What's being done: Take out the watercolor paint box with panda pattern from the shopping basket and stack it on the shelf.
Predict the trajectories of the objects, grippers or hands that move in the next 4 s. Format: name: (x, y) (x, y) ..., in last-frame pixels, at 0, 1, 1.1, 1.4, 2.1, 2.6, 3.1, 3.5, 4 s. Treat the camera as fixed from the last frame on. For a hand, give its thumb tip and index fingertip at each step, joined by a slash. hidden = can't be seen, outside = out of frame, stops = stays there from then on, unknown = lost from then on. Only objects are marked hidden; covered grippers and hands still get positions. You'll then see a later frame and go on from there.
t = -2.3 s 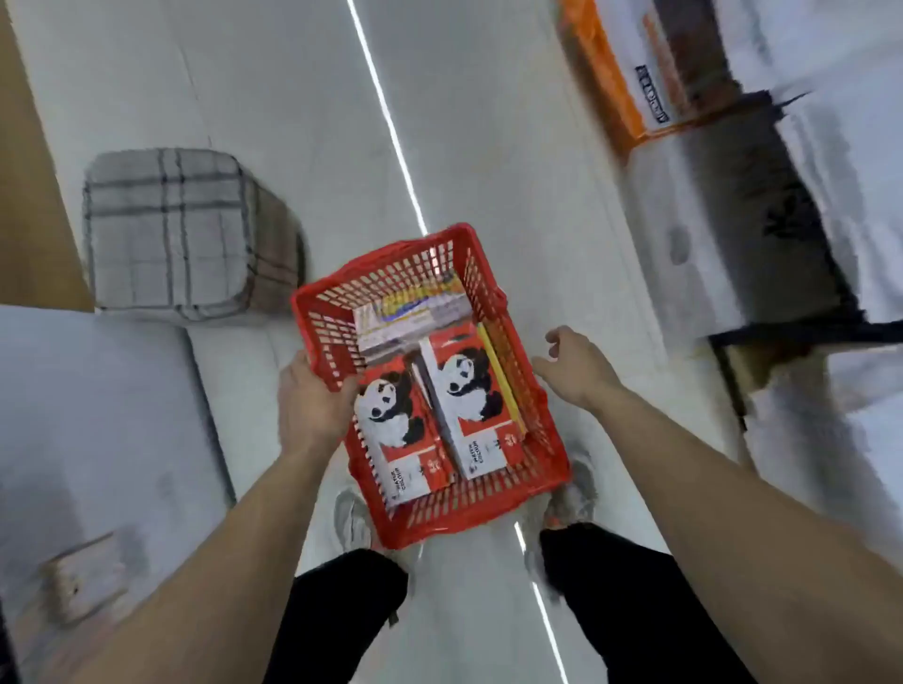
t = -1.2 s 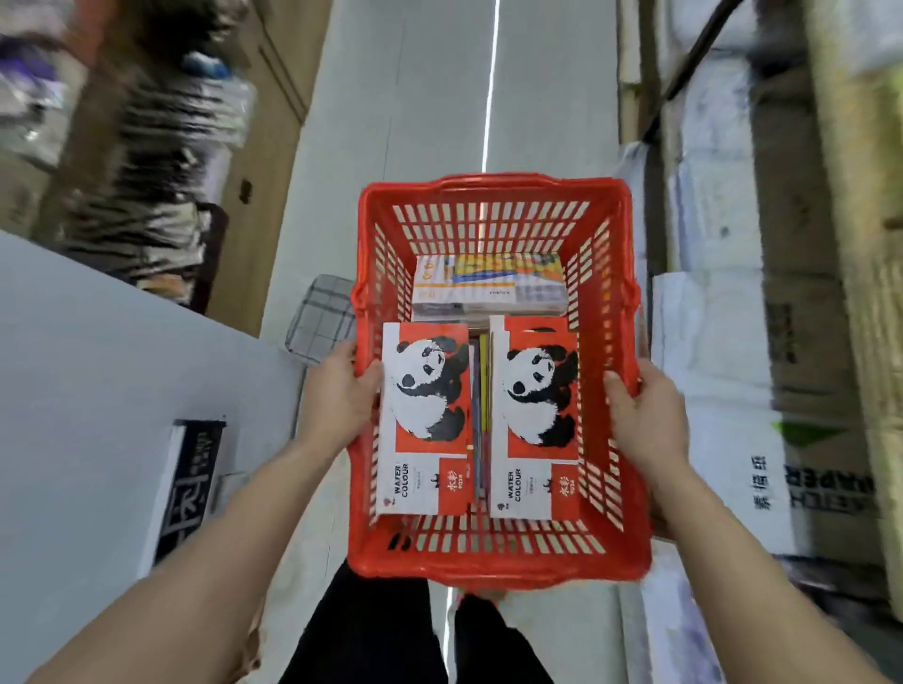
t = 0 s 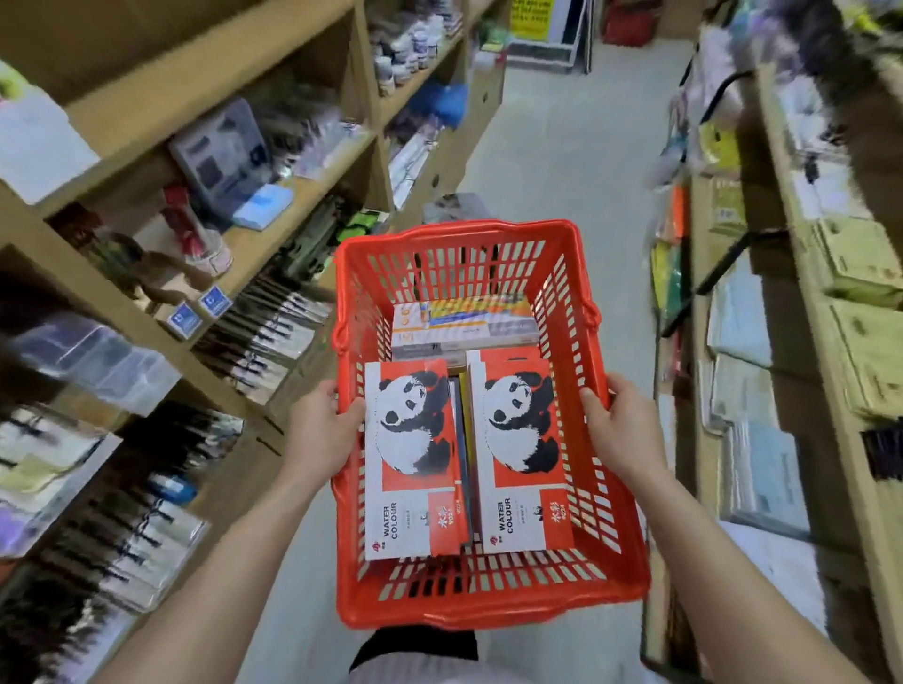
red plastic shopping basket: (480, 423) (472, 132) (473, 136) (473, 145) (472, 137) stops
panda watercolor paint boxes: (413, 458) (443, 154) (445, 156) (447, 162) (448, 160) (454, 171) (454, 177) (452, 175) (461, 167)
panda watercolor paint boxes: (522, 451) (487, 156) (486, 159) (482, 167) (482, 180) (484, 181) (483, 175) (482, 174) (483, 167)
stack of colorful landscape-print paint boxes: (463, 322) (472, 135) (474, 140) (480, 153) stops
left hand: (358, 398)/(360, 393) (425, 134)/(427, 132) (430, 136)/(429, 138) (437, 148)/(439, 145) (444, 162)/(438, 152) (454, 175)/(434, 165) (458, 178)/(437, 176) (450, 177)/(436, 172) (460, 170)/(448, 163)
right hand: (585, 386)/(583, 382) (519, 146)/(521, 152) (517, 150)/(519, 156) (511, 165)/(513, 171) (477, 174)/(500, 181) (479, 175)/(494, 182) (478, 167)/(493, 178) (481, 167)/(498, 175) (480, 161)/(502, 166)

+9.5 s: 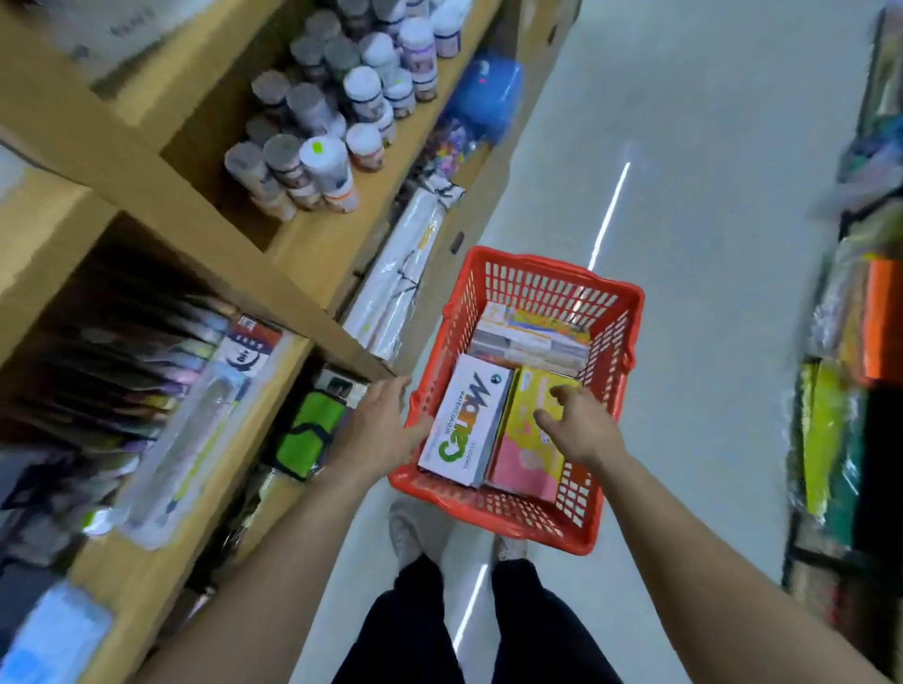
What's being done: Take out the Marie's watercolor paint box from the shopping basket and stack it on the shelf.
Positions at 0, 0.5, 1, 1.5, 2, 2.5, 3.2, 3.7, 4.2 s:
stack of Marie's watercolor boxes: (466, 419) (464, 425) (466, 429) (464, 432) (463, 434) (466, 433) (476, 425) (483, 427) (487, 424)
left hand: (434, 414)/(408, 378) (431, 371)/(433, 356) (432, 370)/(441, 357) (432, 370)/(440, 359) (432, 368)/(441, 353) (433, 366)/(442, 355) (448, 387)/(430, 355) (498, 406)/(489, 361) (502, 396)/(497, 355)
right hand: (533, 412)/(552, 394) (471, 371)/(489, 359) (462, 375)/(486, 361) (462, 377)/(485, 356) (459, 378)/(480, 367) (469, 386)/(484, 360) (477, 401)/(496, 363) (493, 407)/(510, 365) (496, 414)/(509, 398)

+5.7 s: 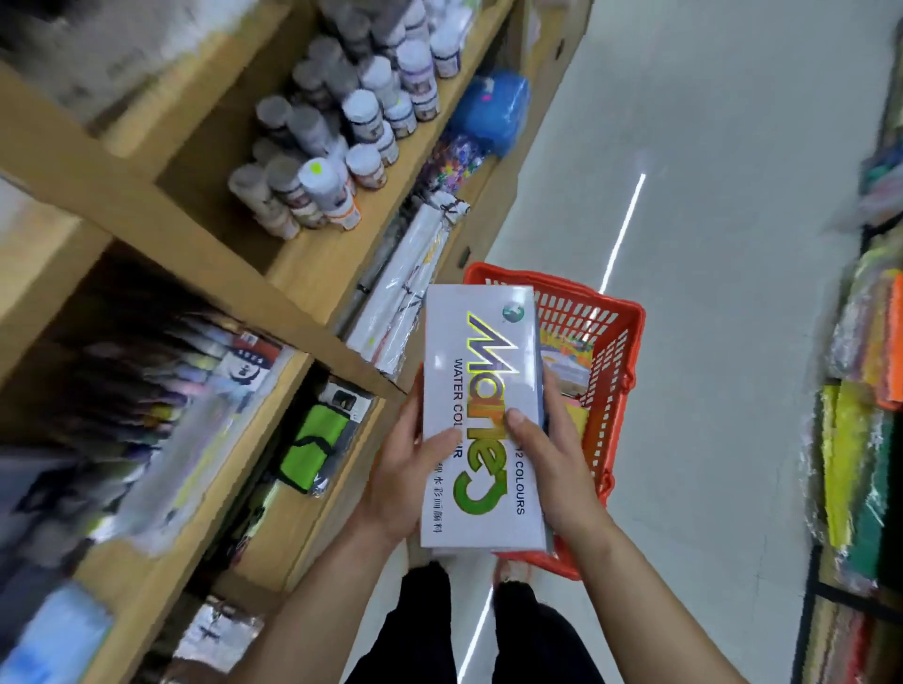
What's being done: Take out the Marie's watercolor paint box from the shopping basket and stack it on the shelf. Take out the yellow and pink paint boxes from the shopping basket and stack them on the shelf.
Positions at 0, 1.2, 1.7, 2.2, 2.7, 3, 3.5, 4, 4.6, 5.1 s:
stack of Marie's watercolor boxes: (483, 416) outside outside outside outside outside stops
stack of yellow and pink paint boxes: (574, 420) (574, 420) (574, 420) (574, 420) (574, 420) (574, 420) (574, 420) (540, 463) (542, 454) (492, 452)
left hand: (462, 433)/(462, 388) outside outside outside outside outside (471, 449)/(452, 424) (544, 459)/(496, 429) (549, 454)/(526, 409) (490, 454)/(453, 388)
right hand: (501, 409)/(519, 355) outside outside outside outside (128, 396)/(166, 317) (573, 435)/(594, 417) (583, 444)/(625, 407) (578, 440)/(625, 403) (520, 441)/(529, 401)

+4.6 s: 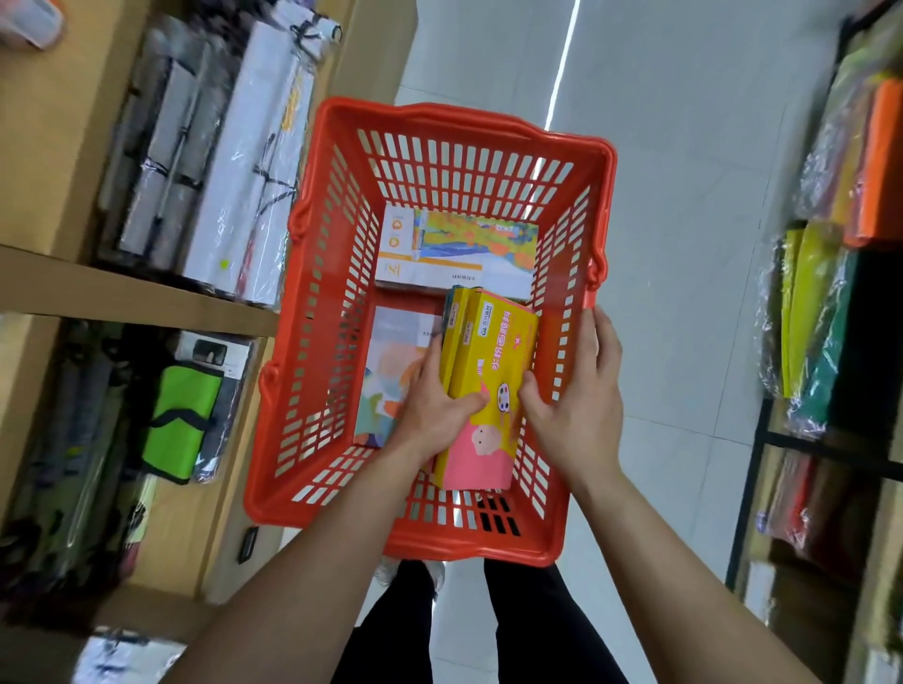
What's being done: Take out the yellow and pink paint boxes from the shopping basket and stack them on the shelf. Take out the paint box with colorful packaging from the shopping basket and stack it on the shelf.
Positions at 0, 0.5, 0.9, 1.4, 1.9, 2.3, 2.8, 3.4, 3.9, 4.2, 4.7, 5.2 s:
stack of yellow and pink paint boxes: (483, 391) (389, 442) outside hidden hidden hidden hidden hidden hidden hidden hidden hidden
left hand: (490, 395)/(452, 331) (364, 475)/(282, 350) unknown
right hand: (529, 371)/(592, 306) (419, 438)/(434, 349) unknown

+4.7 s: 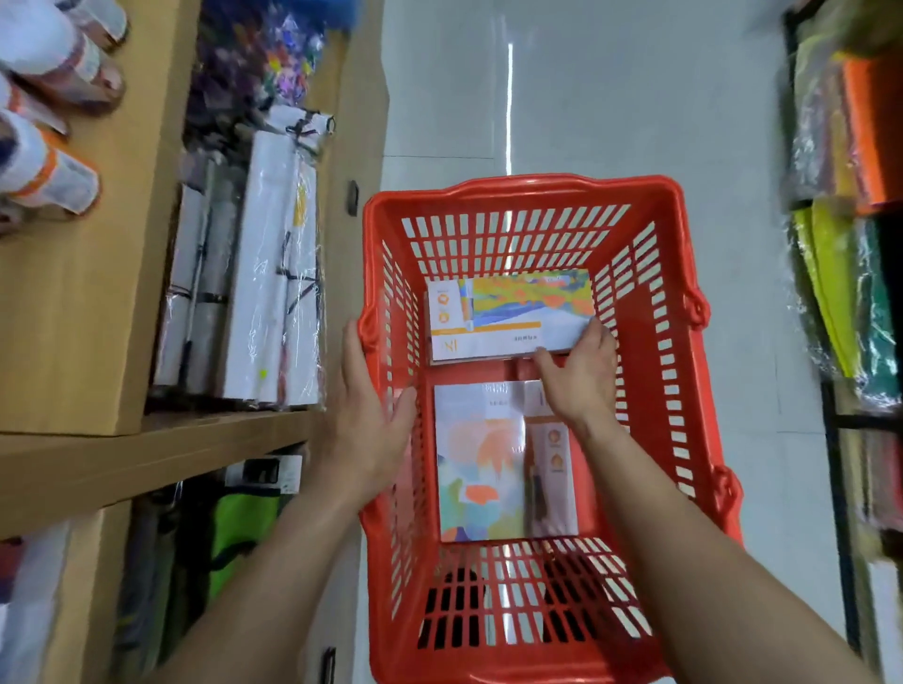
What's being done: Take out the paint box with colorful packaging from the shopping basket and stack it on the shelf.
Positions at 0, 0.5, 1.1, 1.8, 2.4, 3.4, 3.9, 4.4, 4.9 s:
stack of colorful landscape-print paint boxes: (509, 316) (499, 317) (498, 319) (493, 284) (544, 463) hidden hidden hidden hidden
left hand: (410, 386)/(352, 314) (413, 396)/(357, 318) (419, 397)/(361, 318) (401, 404)/(347, 320) (519, 455)/(441, 355) unknown
right hand: (538, 347)/(596, 325) (519, 334)/(586, 324) (523, 329)/(572, 319) (509, 300)/(548, 280) (570, 472)/(587, 367) unknown

